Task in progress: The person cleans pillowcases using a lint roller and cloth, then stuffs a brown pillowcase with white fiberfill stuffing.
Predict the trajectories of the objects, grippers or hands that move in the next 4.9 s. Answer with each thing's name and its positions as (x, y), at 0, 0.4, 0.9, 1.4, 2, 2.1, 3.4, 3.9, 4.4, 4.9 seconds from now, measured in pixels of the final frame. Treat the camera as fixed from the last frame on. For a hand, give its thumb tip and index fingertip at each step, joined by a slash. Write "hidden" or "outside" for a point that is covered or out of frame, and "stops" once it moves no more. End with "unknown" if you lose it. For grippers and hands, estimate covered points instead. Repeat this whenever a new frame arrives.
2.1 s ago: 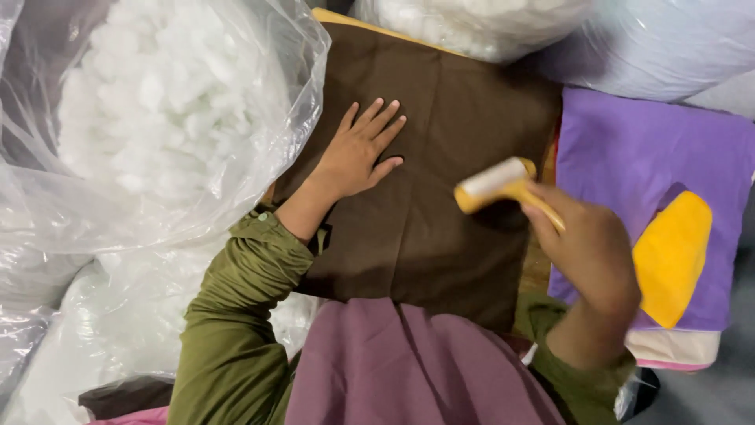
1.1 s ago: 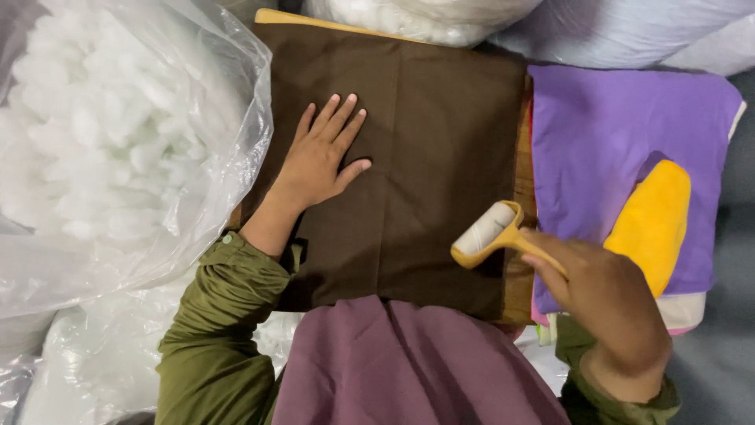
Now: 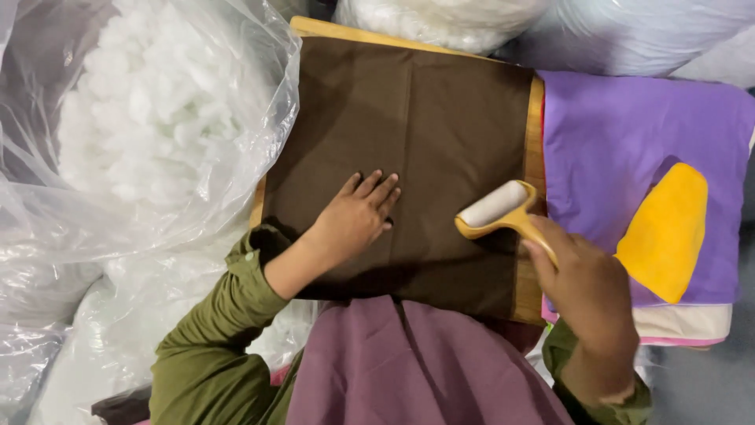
yellow lint roller: (511, 218) (418, 79) (486, 180) (392, 134) (499, 259) (489, 250) (487, 266) (449, 97) (523, 224) (659, 156)
brown zippered pillowcase: (401, 175) (401, 175) (401, 175) (401, 175) (401, 175) (401, 175) (401, 175) (401, 175) (398, 165) (411, 143)
left hand: (388, 222)/(394, 184) (401, 243)/(403, 192) (339, 139)/(328, 93) (317, 115)/(322, 94) (366, 152)/(369, 129) (376, 161)/(380, 135) (366, 163)/(373, 136) (397, 211)/(401, 182) (412, 288)/(413, 283) (432, 196)/(437, 189)
right hand: (533, 244)/(540, 213) (436, 99)/(443, 77) (508, 204)/(514, 175) (415, 150)/(417, 122) (524, 279)/(520, 242) (516, 273)/(510, 238) (511, 284)/(509, 248) (462, 120)/(470, 94) (542, 253)/(546, 220) (650, 190)/(674, 160)

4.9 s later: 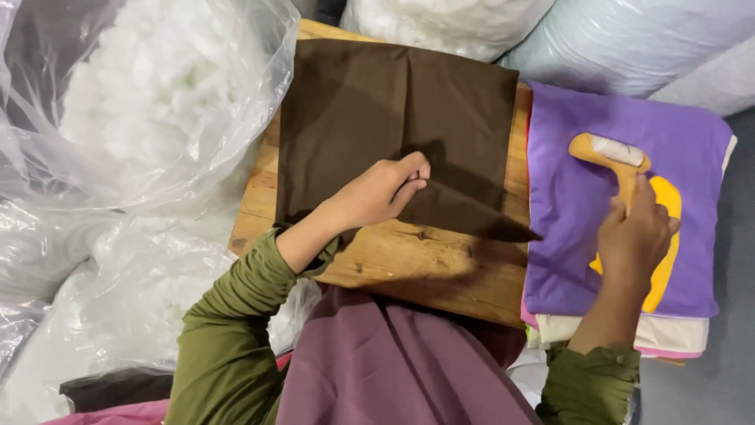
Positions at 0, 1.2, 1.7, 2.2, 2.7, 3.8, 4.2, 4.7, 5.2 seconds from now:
brown zippered pillowcase: (399, 142) (419, 117) (402, 119) (399, 107) (392, 112) (419, 139) (425, 144) (440, 139) (470, 159)
left hand: (414, 189)/(419, 182) (390, 148)/(388, 145) (307, 109)/(313, 83) (439, 188)/(442, 143) (357, 175)/(356, 155) (408, 148)/(418, 145) (428, 204)/(433, 183) (409, 175)/(416, 173) (477, 190)/(491, 174)
right hand: (614, 201)/(634, 174) (487, 165)/(502, 145) (482, 219)/(488, 186) (464, 186)/(461, 167) (439, 198)/(448, 154) (448, 204)/(436, 180) (428, 196)/(428, 188) (496, 168)/(485, 168) (452, 245)/(460, 214)

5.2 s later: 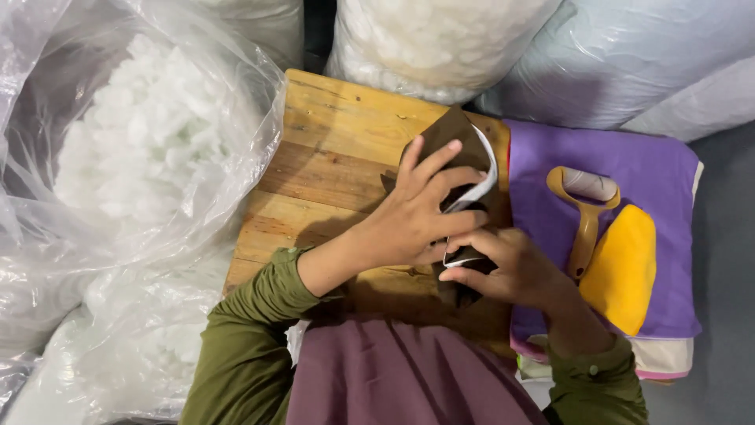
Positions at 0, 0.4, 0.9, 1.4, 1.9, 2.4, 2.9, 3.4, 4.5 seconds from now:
brown zippered pillowcase: (458, 201) (474, 223) (440, 156) (456, 171) (444, 143) (428, 174) (460, 161) (467, 160) (441, 154)
left hand: (467, 227)/(479, 212) (431, 200)/(458, 171) (328, 115)/(334, 72) (351, 99)/(371, 79) (393, 144)/(391, 106) (383, 150)/(390, 146) (378, 122)/(368, 76) (385, 192)/(394, 138) (340, 91)/(360, 89)
right hand: (448, 278)/(453, 247) (500, 230)/(495, 199) (550, 177)/(543, 153) (540, 196)/(543, 211) (582, 154)/(564, 168) (490, 179)/(494, 170) (544, 196)/(531, 167) (573, 170)/(570, 153) (547, 175)/(537, 164)

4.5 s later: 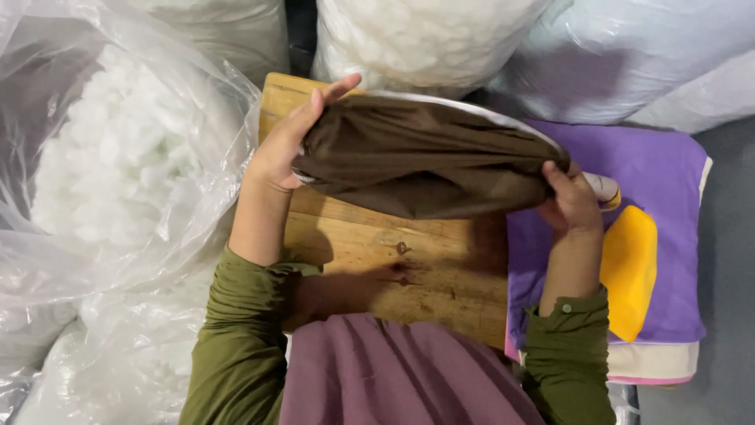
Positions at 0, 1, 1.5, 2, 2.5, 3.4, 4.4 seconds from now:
brown zippered pillowcase: (431, 156) (440, 170) (432, 187) (402, 188) (396, 174) stops
left hand: (320, 98)/(344, 94) (344, 128)/(343, 135) (322, 183)/(340, 182) (306, 192)/(319, 161) (339, 153)/(338, 150) (345, 174)/(341, 154) unknown
right hand: (542, 171)/(532, 161) (541, 166)/(529, 139) (539, 200)/(547, 173) (466, 228)/(471, 174) (446, 186)/(438, 177) (444, 212)/(438, 158) unknown

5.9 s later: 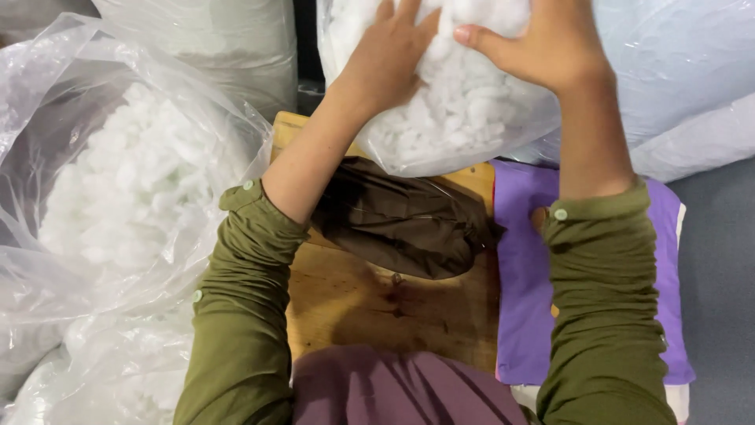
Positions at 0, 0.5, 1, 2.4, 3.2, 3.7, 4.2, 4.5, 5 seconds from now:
brown zippered pillowcase: (401, 218) (401, 218) (401, 218) (401, 218) (401, 218) (401, 218) (401, 218) (401, 218) (413, 246)
clear plastic bag of fiberfill: (446, 89) (443, 94) (474, 97) (455, 160) stops
bunch of white fiberfill: (472, 35) (475, 47) hidden (399, 238) (405, 230) (405, 246) (401, 235) (420, 243) (411, 243)
left hand: (415, 80)/(439, 11) (420, 58)/(428, 5) unknown

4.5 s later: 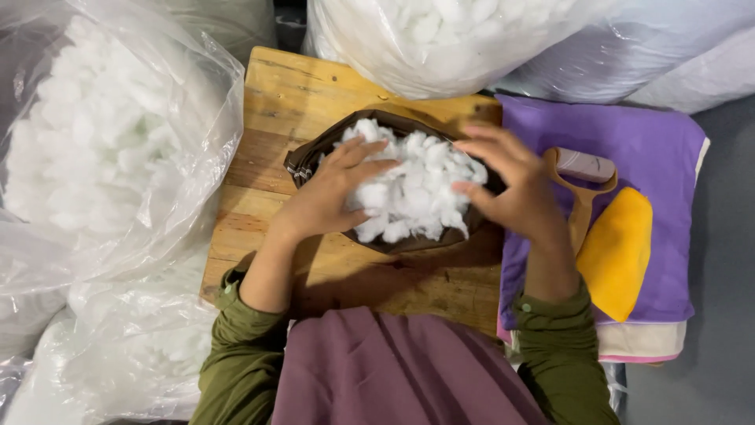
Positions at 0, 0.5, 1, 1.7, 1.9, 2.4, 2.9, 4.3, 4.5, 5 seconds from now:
brown zippered pillowcase: (395, 182) (400, 188) (400, 200) (407, 217) (411, 219) (418, 230) (410, 232) (401, 235) (389, 220) (384, 217)
bunch of white fiberfill: (410, 183) (402, 183) (400, 193) (412, 208) (413, 209) (419, 224) (412, 223) (421, 236) (406, 227) (397, 203)
small white fiberfill tuft: hidden (480, 141) (480, 141) (480, 141) (480, 141) (480, 141) (480, 141) (473, 139) (467, 163) hidden
left hand: (367, 215)/(390, 163) (335, 183)/(312, 155) (307, 171)/(295, 145) (294, 173)/(289, 145) (307, 184)/(299, 152) (308, 206)/(323, 192) (293, 189)/(300, 166) (373, 226)/(387, 222) (360, 257)/(374, 189) (355, 217)/(354, 168)
right hand: (450, 188)/(455, 149) (469, 200)/(476, 179) (467, 210)/(479, 203) (520, 193)/(510, 179) (493, 219)/(503, 188) (501, 213)/(505, 191) (539, 208)/(532, 182) (476, 143)/(470, 139) (468, 167)/(472, 156) (434, 216)/(430, 185)

